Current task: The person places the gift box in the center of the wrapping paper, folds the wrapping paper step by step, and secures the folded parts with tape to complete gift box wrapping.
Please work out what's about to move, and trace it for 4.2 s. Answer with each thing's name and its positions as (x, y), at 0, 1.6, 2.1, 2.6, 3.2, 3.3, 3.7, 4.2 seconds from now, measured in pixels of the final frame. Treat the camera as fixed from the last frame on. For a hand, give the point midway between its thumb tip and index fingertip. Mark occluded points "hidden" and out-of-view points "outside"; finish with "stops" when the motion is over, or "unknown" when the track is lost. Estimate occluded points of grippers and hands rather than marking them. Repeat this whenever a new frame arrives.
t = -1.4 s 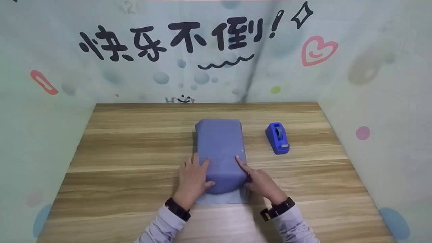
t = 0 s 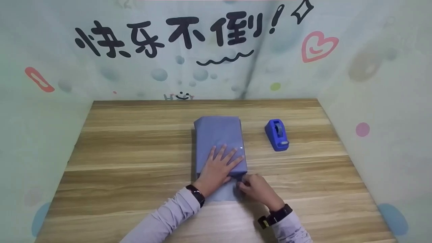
right hand: (241, 182) (233, 182) (218, 195) (248, 179) (240, 178) (239, 178) (236, 177) (242, 179)

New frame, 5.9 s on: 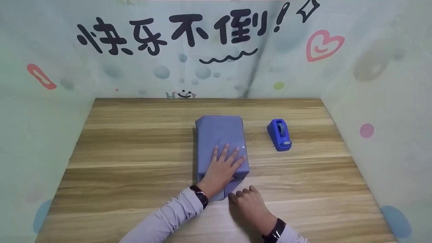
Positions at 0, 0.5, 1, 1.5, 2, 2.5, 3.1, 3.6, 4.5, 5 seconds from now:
left hand: (239, 162) (234, 158) (231, 156) (199, 175) (208, 174) (212, 177) (195, 178) (197, 182) (214, 198) (201, 179)
right hand: (235, 193) (238, 168) (229, 162) (227, 162) (224, 163) (222, 172) stops

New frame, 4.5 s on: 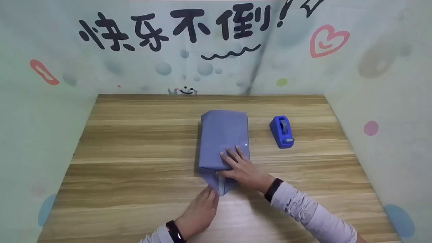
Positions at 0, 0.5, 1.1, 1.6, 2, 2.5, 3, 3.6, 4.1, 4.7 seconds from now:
left hand: (215, 195) (202, 176) (212, 181) (212, 176) (212, 172) (214, 164) (212, 157) (220, 154) (222, 159) (223, 161)
right hand: (225, 168) (225, 169) (226, 169) (225, 169) (226, 169) (225, 161) (225, 160) (226, 152) (229, 157) (289, 134)

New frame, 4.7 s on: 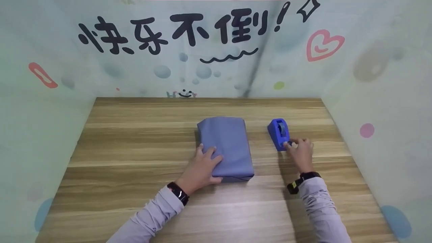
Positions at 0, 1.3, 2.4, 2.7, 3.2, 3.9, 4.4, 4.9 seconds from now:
piece of clear tape: hidden (287, 145) (287, 153) (288, 156) (258, 166) (230, 177) stops
right hand: (287, 137) (293, 138) (292, 147) (292, 148) (260, 160) (231, 174) (230, 172) (232, 168)

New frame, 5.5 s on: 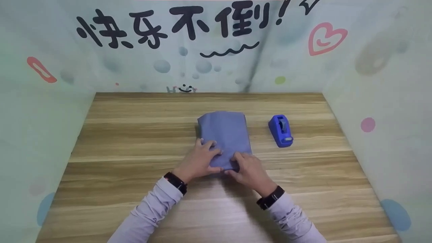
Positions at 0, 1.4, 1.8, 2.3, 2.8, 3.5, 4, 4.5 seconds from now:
gift box in blue wrapping paper: (224, 142) (232, 151) stops
left hand: (221, 155) (209, 141) (210, 135) (208, 135) (205, 133) (229, 145) (247, 158) (247, 159)
right hand: (229, 162) (252, 142) (250, 138) (248, 136) (255, 136) (255, 139) (257, 133) (264, 120)

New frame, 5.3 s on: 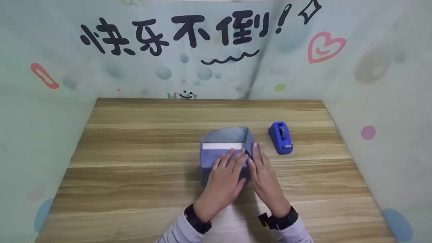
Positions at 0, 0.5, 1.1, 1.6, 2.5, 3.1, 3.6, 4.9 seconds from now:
left hand: (245, 162) (249, 163) (247, 159) (247, 161) (247, 159) (247, 161) (247, 160) (207, 155)
right hand: (252, 148) (254, 148) (250, 138) (241, 127) (257, 137) (260, 147) (260, 146) (243, 149)

